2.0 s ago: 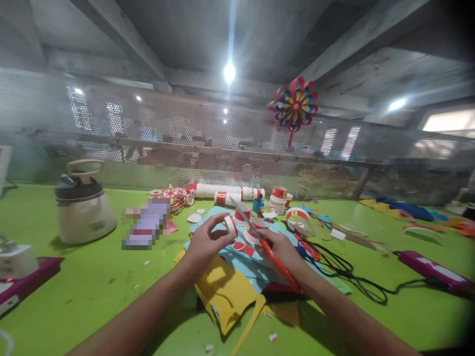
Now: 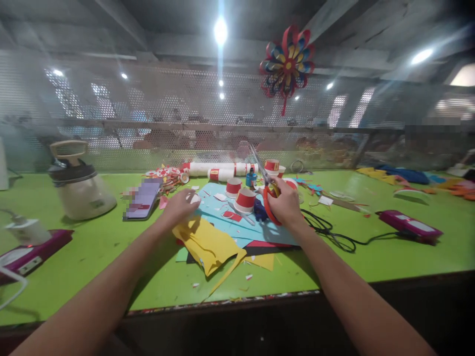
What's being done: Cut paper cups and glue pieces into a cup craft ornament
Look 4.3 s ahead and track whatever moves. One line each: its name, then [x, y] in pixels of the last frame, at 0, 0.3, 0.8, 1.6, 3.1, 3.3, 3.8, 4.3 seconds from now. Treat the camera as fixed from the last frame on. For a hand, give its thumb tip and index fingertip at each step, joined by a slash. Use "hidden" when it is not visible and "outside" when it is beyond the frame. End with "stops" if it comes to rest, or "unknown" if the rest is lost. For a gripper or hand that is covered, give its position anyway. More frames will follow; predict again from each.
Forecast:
red-handled scissors: [266, 185] [264, 185] [264, 185] [266, 187] [254, 196] [251, 198] [247, 211] [246, 213]
round white paper cup base: [194, 200] [181, 206] [164, 224] stops
left hand: [200, 199]/[197, 192] [184, 204]/[183, 199] [172, 221]/[176, 210] [190, 232]/[197, 237] [229, 202]/[228, 206] [233, 203]/[230, 201] [228, 211]/[230, 208] [229, 214]/[230, 209]
right hand: [268, 189]/[268, 177] [265, 192]/[265, 180] [265, 192]/[265, 180] [261, 191]/[265, 182] [253, 201]/[251, 191] [251, 207]/[248, 194] [251, 217]/[247, 206] [248, 218]/[244, 206]

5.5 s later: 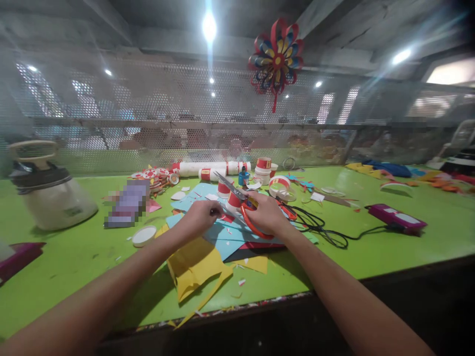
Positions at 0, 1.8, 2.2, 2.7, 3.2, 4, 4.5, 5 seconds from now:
red-handled scissors: [244, 201] [242, 202] [241, 202] [242, 203] [240, 222] [240, 241] stops
small red and white paper cup cutout: [227, 219] hidden [232, 222] [220, 212] [205, 198] [224, 226] [225, 220] [228, 215]
right hand: [238, 207]/[239, 196] [241, 209]/[237, 197] [240, 210]/[236, 199] [240, 210]/[237, 198] [245, 224]/[240, 215] [227, 219]/[231, 228] [227, 216]/[234, 223] [231, 210]/[236, 217]

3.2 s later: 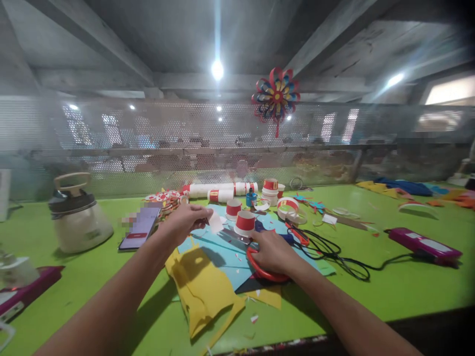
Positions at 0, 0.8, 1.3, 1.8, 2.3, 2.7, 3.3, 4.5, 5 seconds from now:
red-handled scissors: [249, 247] [249, 268] stops
small red and white paper cup cutout: [215, 222] [235, 252] [236, 246] [239, 240] [237, 246] [236, 248] [237, 246] [235, 258] [235, 257]
left hand: [215, 212]/[211, 219] [233, 241]/[233, 248] [231, 239]/[233, 232] [228, 235]/[229, 231] [231, 235]/[232, 233] [230, 237]/[239, 241] [236, 238]/[239, 238] [243, 249]/[242, 237] [240, 246]/[239, 245]
right hand: [255, 250]/[249, 239] [237, 245]/[241, 255] [236, 241]/[244, 249] [241, 235]/[246, 242] [237, 242]/[245, 247] [238, 240]/[243, 245] [238, 240]/[241, 244] [236, 243]/[242, 249] [238, 243]/[244, 249]

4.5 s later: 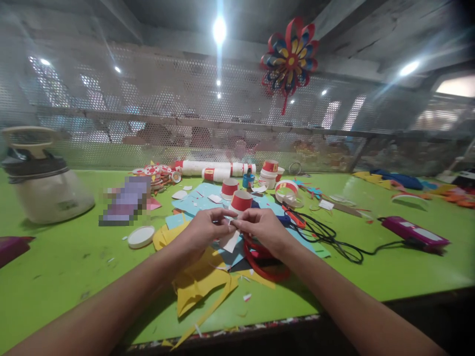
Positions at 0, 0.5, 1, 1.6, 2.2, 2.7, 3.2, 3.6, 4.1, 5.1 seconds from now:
small red and white paper cup cutout: [231, 237] [230, 236] [233, 233] [235, 215] [231, 216] [230, 214] [230, 214] [230, 218] [229, 218] [226, 232]
left hand: [240, 229]/[239, 216] [237, 225]/[235, 225] [241, 222]/[234, 232] [239, 218]/[237, 222] [230, 212]/[228, 222] [229, 215]/[221, 223] [230, 216]/[223, 223] [227, 219]/[224, 222] [221, 203]/[218, 222] [232, 222]/[227, 222]
right hand: [233, 222]/[238, 228] [235, 222]/[241, 229] [237, 213]/[242, 226] [237, 218]/[237, 221] [244, 228]/[231, 224] [244, 224]/[233, 218] [243, 221]/[233, 216] [240, 221]/[231, 223] [237, 217]/[238, 222] [234, 222]/[237, 228]

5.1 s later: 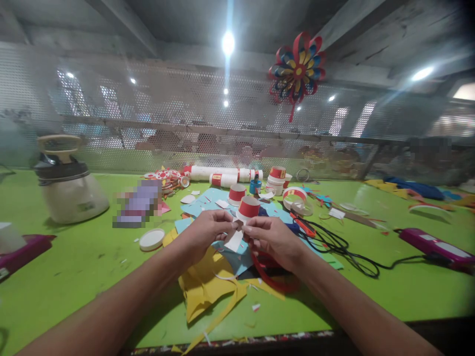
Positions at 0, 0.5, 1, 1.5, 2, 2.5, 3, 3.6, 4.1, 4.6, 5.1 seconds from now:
left hand: [242, 228]/[236, 228] [242, 230]/[235, 230] [244, 231]/[236, 232] [246, 229]/[238, 232] [240, 238]/[240, 231] [237, 237]/[238, 235] [246, 228]/[238, 234] [244, 228]/[240, 232] [244, 220]/[242, 229] [248, 221]/[240, 230] [243, 218]/[243, 228]

